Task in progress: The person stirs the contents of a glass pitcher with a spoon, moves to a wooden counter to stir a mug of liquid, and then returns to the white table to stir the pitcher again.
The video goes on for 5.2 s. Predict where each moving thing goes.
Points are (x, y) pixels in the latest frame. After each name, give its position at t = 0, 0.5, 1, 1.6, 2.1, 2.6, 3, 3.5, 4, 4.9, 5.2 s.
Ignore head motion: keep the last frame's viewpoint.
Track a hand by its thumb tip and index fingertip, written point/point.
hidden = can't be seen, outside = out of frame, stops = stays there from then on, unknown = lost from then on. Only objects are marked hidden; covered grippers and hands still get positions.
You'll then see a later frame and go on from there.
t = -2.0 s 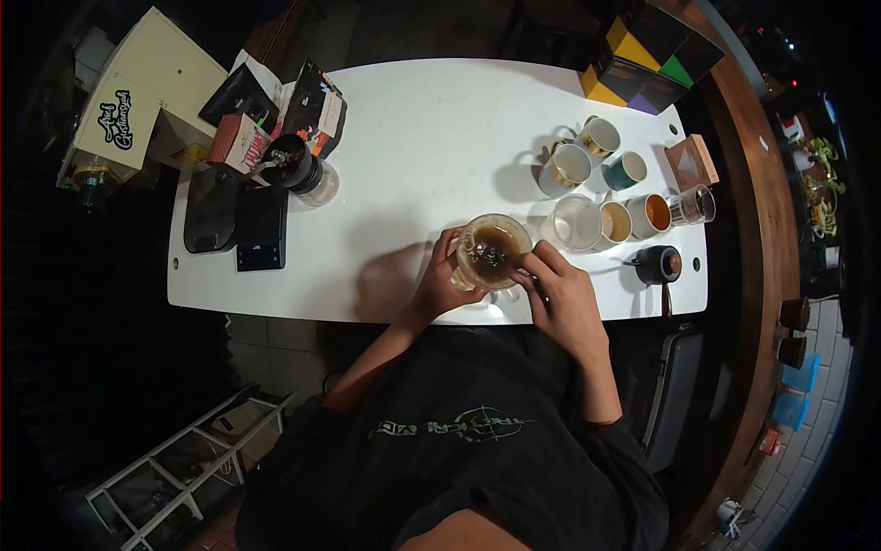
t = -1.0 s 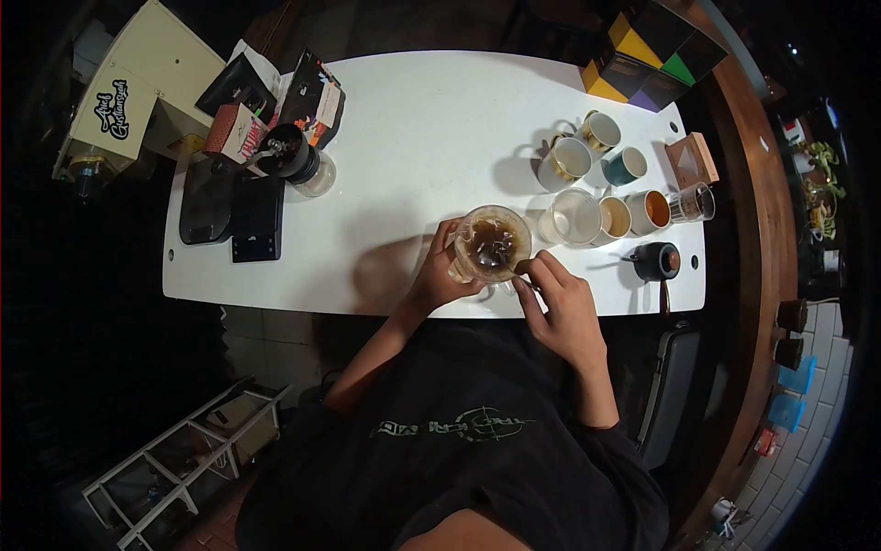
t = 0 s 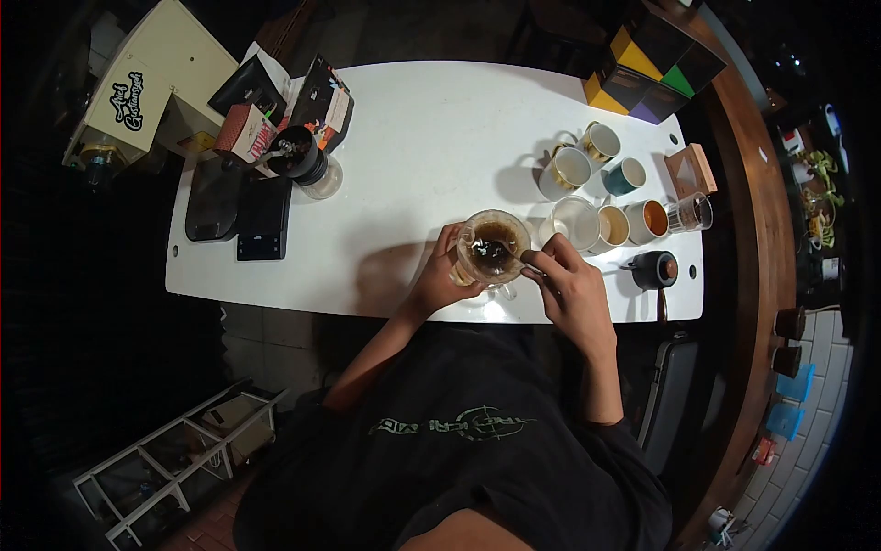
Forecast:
left hand: (486, 288)/(482, 236) (486, 286)/(472, 226) (488, 288)/(479, 231) (489, 287)/(480, 232) (489, 286)/(470, 224) (486, 285)/(466, 223) (488, 285)/(474, 228) stops
right hand: (530, 276)/(528, 260) (521, 278)/(522, 266) (532, 288)/(533, 276) (522, 278)/(521, 264) (529, 268)/(531, 258) (525, 279)/(532, 274) (535, 279)/(540, 273) (528, 266)/(535, 257) (526, 263)/(536, 258) (517, 284)/(526, 276) (516, 275)/(519, 262)

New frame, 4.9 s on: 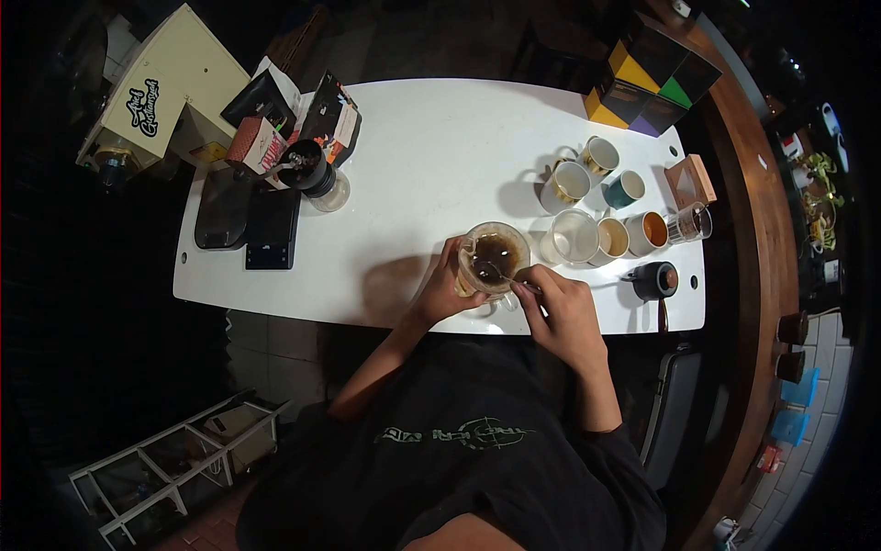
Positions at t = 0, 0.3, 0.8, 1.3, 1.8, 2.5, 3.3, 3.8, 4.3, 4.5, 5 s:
metal spoon: (507, 278) (509, 273) (521, 266) (514, 276) (518, 278) (515, 281) (519, 265) (520, 269) (522, 268) (522, 269) (541, 260)
left hand: (489, 297)/(475, 239) (491, 295)/(476, 240) (490, 296)/(475, 240) (490, 296)/(474, 239) (489, 296)/(476, 240) (490, 296)/(474, 239) (490, 296)/(473, 239) (489, 296)/(476, 242) (484, 296)/(472, 243) (485, 293)/(474, 238) (512, 283)/(487, 237)
right hand: (516, 291)/(525, 284) (515, 284)/(518, 271) (526, 277)/(531, 265) (514, 286)/(519, 275) (525, 286)/(530, 280) (521, 291)/(526, 280) (528, 275)/(530, 267) (535, 284)/(537, 273) (537, 284)/(539, 276) (540, 283)/(542, 276) (553, 279)/(554, 262)

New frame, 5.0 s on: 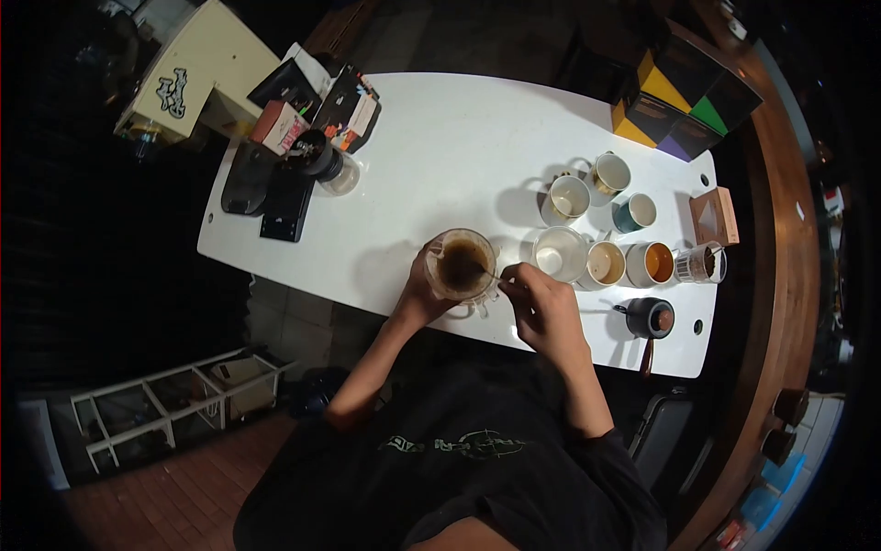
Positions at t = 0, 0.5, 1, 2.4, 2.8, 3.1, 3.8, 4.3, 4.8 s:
metal spoon: (494, 277) (494, 273) (478, 270) (473, 281) (477, 278) (488, 283) (487, 279) (478, 276) (468, 289)
left hand: (481, 292)/(464, 242) (475, 298)/(448, 235) (462, 302)/(458, 231) stops
right hand: (505, 298)/(506, 282) (505, 287)/(511, 278) (481, 281)/(490, 280) (474, 292)/(484, 289) (487, 282)/(493, 284) (506, 283)/(504, 293) (516, 288)/(511, 296) (492, 286)/(494, 286) (473, 302)/(479, 296)

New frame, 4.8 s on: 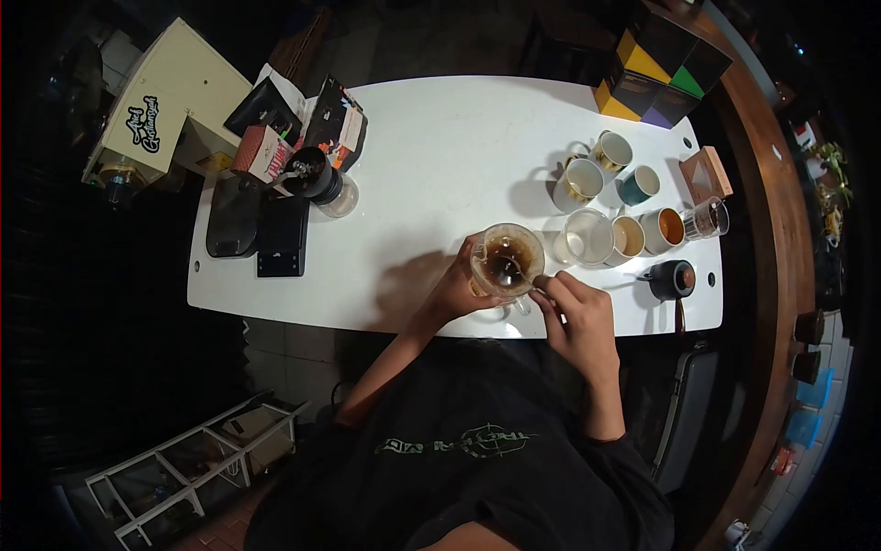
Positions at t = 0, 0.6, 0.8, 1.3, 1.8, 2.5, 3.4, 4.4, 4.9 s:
metal spoon: (529, 284) (530, 288) (527, 279) (531, 270) (534, 273) (533, 280) (534, 275) (533, 271) (535, 263)
right hand: (536, 296)/(542, 288) (532, 299)/(543, 295) (530, 293)/(542, 288) (537, 280)/(546, 278) (548, 281)/(554, 280) (543, 288)/(548, 284) (540, 284)/(546, 282) (538, 278)/(541, 274) (541, 266)/(545, 268)

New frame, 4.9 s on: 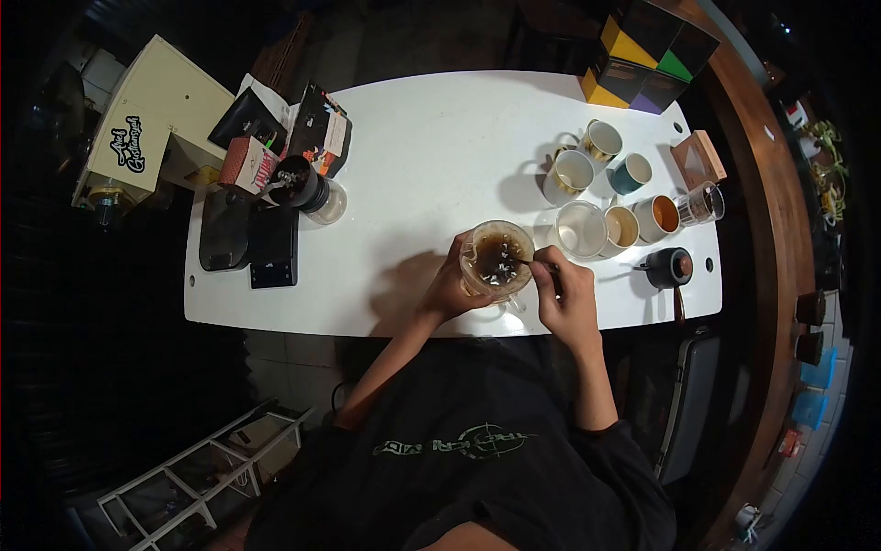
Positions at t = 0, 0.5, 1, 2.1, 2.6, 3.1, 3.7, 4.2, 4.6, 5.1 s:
right hand: (532, 264)/(537, 266) (556, 244)/(551, 259) (561, 253)/(559, 264) (523, 277)/(528, 272) (529, 282)/(534, 278) (528, 274)/(533, 272) (533, 277)/(536, 276) (534, 264)/(539, 269) (562, 243)/(560, 259) (556, 263)/(562, 268)

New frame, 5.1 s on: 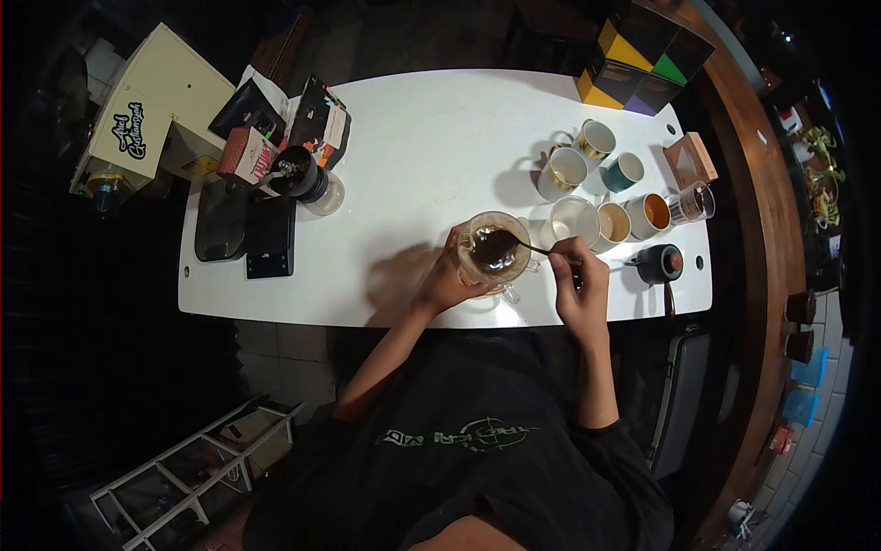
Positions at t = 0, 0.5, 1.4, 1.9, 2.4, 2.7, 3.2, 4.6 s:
right hand: (551, 253)/(556, 258) (550, 246)/(549, 256) (549, 243)/(550, 254) (565, 243)/(560, 258) (559, 262)/(564, 262) (544, 258)/(548, 260) (562, 241)/(559, 259) (528, 257)/(533, 249)

